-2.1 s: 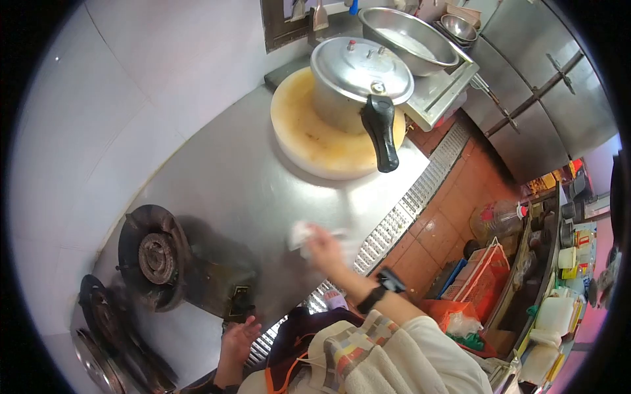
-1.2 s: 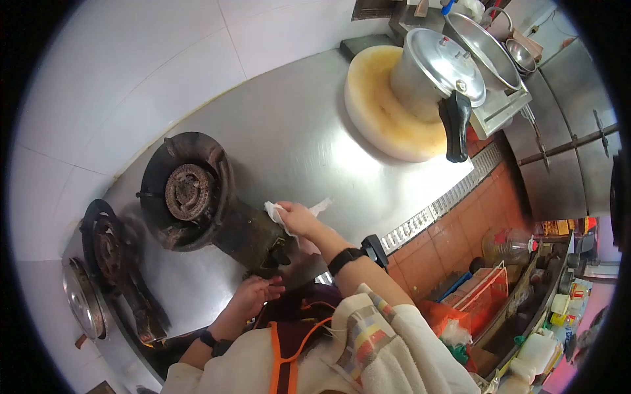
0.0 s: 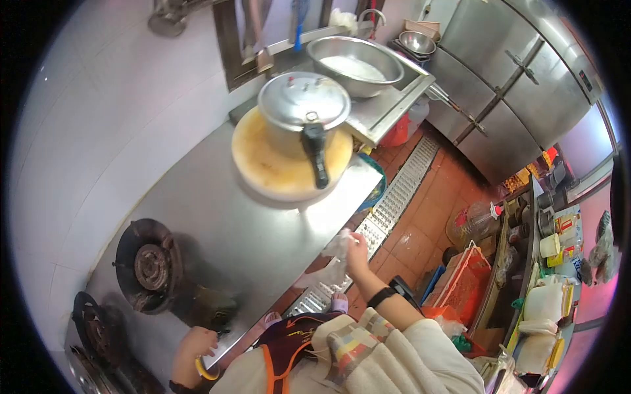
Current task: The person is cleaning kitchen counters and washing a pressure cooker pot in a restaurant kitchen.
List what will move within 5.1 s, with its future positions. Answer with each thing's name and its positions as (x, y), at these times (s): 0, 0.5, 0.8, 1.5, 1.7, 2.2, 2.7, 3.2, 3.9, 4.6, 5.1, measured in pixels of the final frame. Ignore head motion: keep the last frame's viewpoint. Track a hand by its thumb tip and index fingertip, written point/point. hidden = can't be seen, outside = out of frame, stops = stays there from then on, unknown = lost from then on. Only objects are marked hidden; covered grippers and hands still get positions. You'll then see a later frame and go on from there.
white cleaning cloth: (338, 248) (384, 213) (357, 195) (468, 139) (469, 139) (495, 110) (462, 80) (424, 65) (412, 58) (409, 64) (417, 39)
large steel basin: (354, 65) (354, 65) (354, 65) (354, 65) (354, 65) (355, 66) (365, 71) (403, 64) (394, 61) (384, 68) (382, 66)
left hand: (215, 337)/(216, 343) (316, 191)/(305, 188) (310, 161)/(307, 165) (384, 100)/(378, 100) (384, 91)/(377, 95) (366, 77)/(355, 86) (377, 85)/(370, 87) (415, 75)/(408, 76) (403, 66)/(400, 68) (396, 77)/(396, 88) (363, 90)/(360, 98)
right hand: (347, 240)/(349, 236) (386, 211)/(387, 207) (360, 194)/(360, 187) (474, 131)/(468, 129) (476, 131)/(472, 130) (498, 102)/(494, 102) (467, 74)/(462, 73) (419, 57)/(416, 58) (406, 53)/(402, 53) (403, 58)/(401, 59) (416, 29)/(411, 30)

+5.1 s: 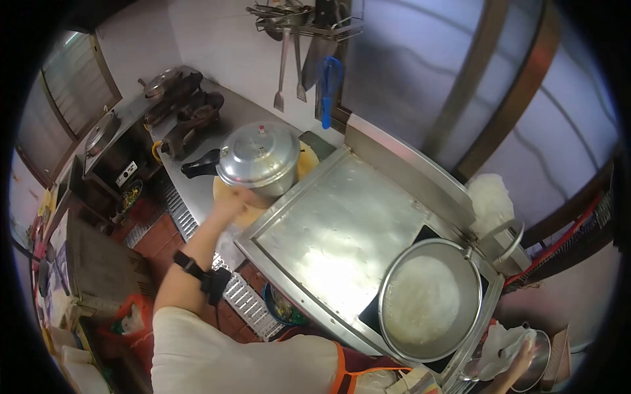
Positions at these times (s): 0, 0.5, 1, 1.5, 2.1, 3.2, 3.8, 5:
white cleaning cloth: (503, 348) (447, 324) (428, 306) (370, 284) (310, 290) (443, 359) (404, 357) (452, 320)
pressure cooker pot: (266, 179) (265, 188) (262, 178) (250, 181) (336, 218) (368, 184) stops
pressure cooker lid: (258, 154) (262, 158) (261, 154) (255, 149) (361, 192) (460, 235) (429, 278) (422, 294)
left hand: (250, 195)/(250, 199) (204, 177)/(205, 161) (221, 184)/(243, 199) (220, 192)/(249, 198) (307, 253)/(323, 256) (321, 234)/(326, 223) (417, 324)/(420, 326) (396, 324)/(392, 321)
right hand: (523, 337)/(523, 330) (464, 309)/(464, 307) (431, 293)/(433, 293) (369, 267)/(372, 264) (301, 266)/(327, 258) (443, 350)/(452, 310) (403, 349)/(409, 325) (440, 321)/(441, 320)

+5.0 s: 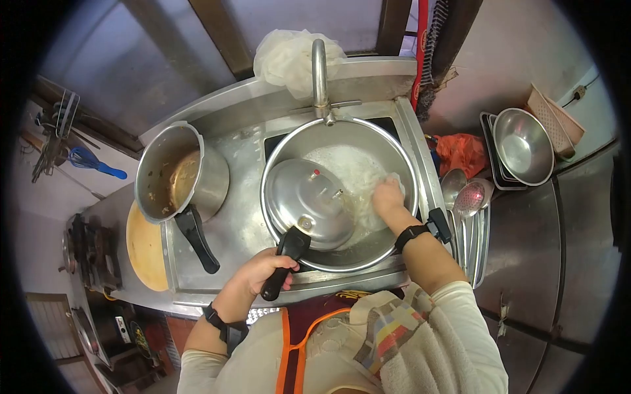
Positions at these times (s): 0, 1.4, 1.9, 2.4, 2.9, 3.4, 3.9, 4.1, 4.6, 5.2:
white cleaning cloth: (386, 185) (354, 191) (354, 206) (345, 203) (356, 184) (357, 197) (347, 204) (355, 205) (343, 185) (351, 208)
pressure cooker lid: (310, 204) (317, 204) (315, 211) (317, 208) (325, 214) (323, 211) stops
left hand: (294, 263)/(297, 259) (299, 269)/(309, 260) (295, 279)/(302, 270) (300, 276)/(310, 272) stops
right hand: (374, 198)/(376, 195) (365, 197)/(363, 194) (363, 216)/(365, 211) (352, 216)/(346, 205) (365, 188)/(366, 186) (358, 203)/(359, 202) (346, 210)/(350, 202) (350, 204)/(346, 192) (343, 189)/(343, 190) (350, 220)/(350, 217)

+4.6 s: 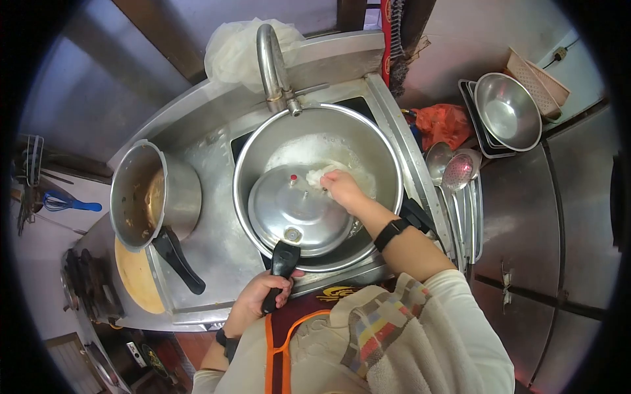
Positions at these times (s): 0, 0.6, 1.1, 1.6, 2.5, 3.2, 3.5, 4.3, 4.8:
white cleaning cloth: (320, 176) (331, 201) (355, 187) (301, 175) (348, 194) (344, 177) (309, 170) (343, 185) (350, 177)
pressure cooker lid: (300, 209) (297, 210) (300, 209) (298, 208) (296, 208) (295, 209) (283, 205) (317, 202) (309, 210)
left hand: (286, 284)/(300, 276) (286, 283)/(299, 276) (285, 283)/(299, 276) (285, 284)/(297, 276) (285, 283)/(297, 276) (284, 284)/(295, 278) (279, 289)/(282, 284) (278, 292)/(275, 276) (243, 292)/(234, 267)
right hand: (321, 181)/(321, 182) (332, 214)/(332, 210) (354, 184)/(355, 180) (300, 172)/(296, 166) (346, 193)/(347, 184) (349, 179)/(347, 172) (308, 165)/(303, 157) (331, 138)/(324, 143) (328, 181)/(317, 186)

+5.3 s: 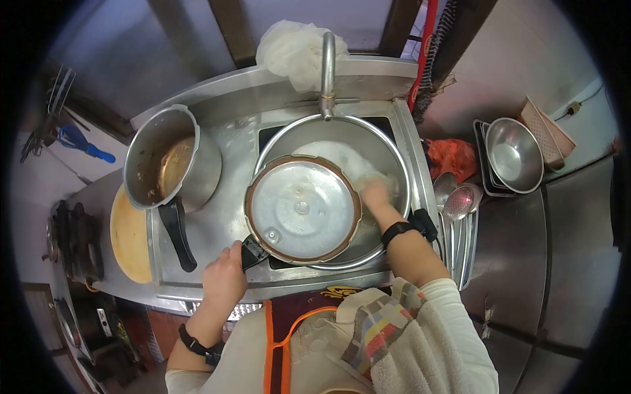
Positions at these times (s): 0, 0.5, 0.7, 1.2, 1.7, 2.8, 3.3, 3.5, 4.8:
white cleaning cloth: (369, 183) (300, 193) (323, 187) (310, 236) (326, 194) (313, 237) (324, 185) (310, 199) hidden
pressure cooker lid: (302, 209) (307, 218) (312, 215) (319, 219) (311, 207) (308, 207) (310, 204) (311, 202) (333, 205)
left hand: (236, 269)/(237, 246) (252, 259)/(254, 246) (265, 264)/(264, 251) (289, 259)/(305, 263) (299, 269)/(300, 269) (296, 272)/(296, 268) (295, 273)/(297, 266) (295, 272)/(296, 265) (287, 275)/(280, 253)
right hand: (361, 187)/(362, 178) (302, 223)/(298, 204) (326, 204)/(324, 195) (314, 238)/(303, 233) (330, 208)/(329, 201) (315, 239)/(313, 237) (321, 199)/(324, 193) (297, 220)/(295, 214) (344, 188)/(342, 193)

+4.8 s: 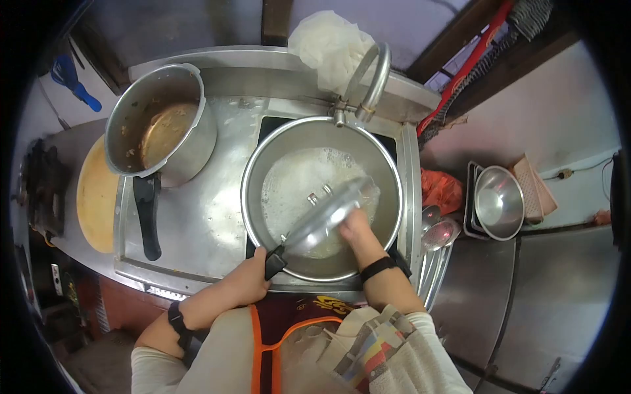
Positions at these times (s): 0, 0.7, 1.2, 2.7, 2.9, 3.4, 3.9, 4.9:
pressure cooker lid: (327, 217) (329, 222) (315, 210) (325, 229) (319, 241) (304, 279) (273, 251) (238, 294)
left hand: (266, 280)/(262, 256) (254, 281)/(253, 260) (261, 284)/(256, 260) (245, 285)/(247, 260) (242, 298)/(242, 266) (240, 321)/(235, 295) (231, 327)/(229, 303) (214, 290)/(228, 260)
right hand: (336, 199)/(332, 203) (310, 238)/(306, 226) (338, 211)/(344, 200) (319, 229)/(319, 218) (317, 241)/(314, 232) (327, 248)/(303, 255) (322, 237)/(351, 215) (289, 242)/(293, 226)

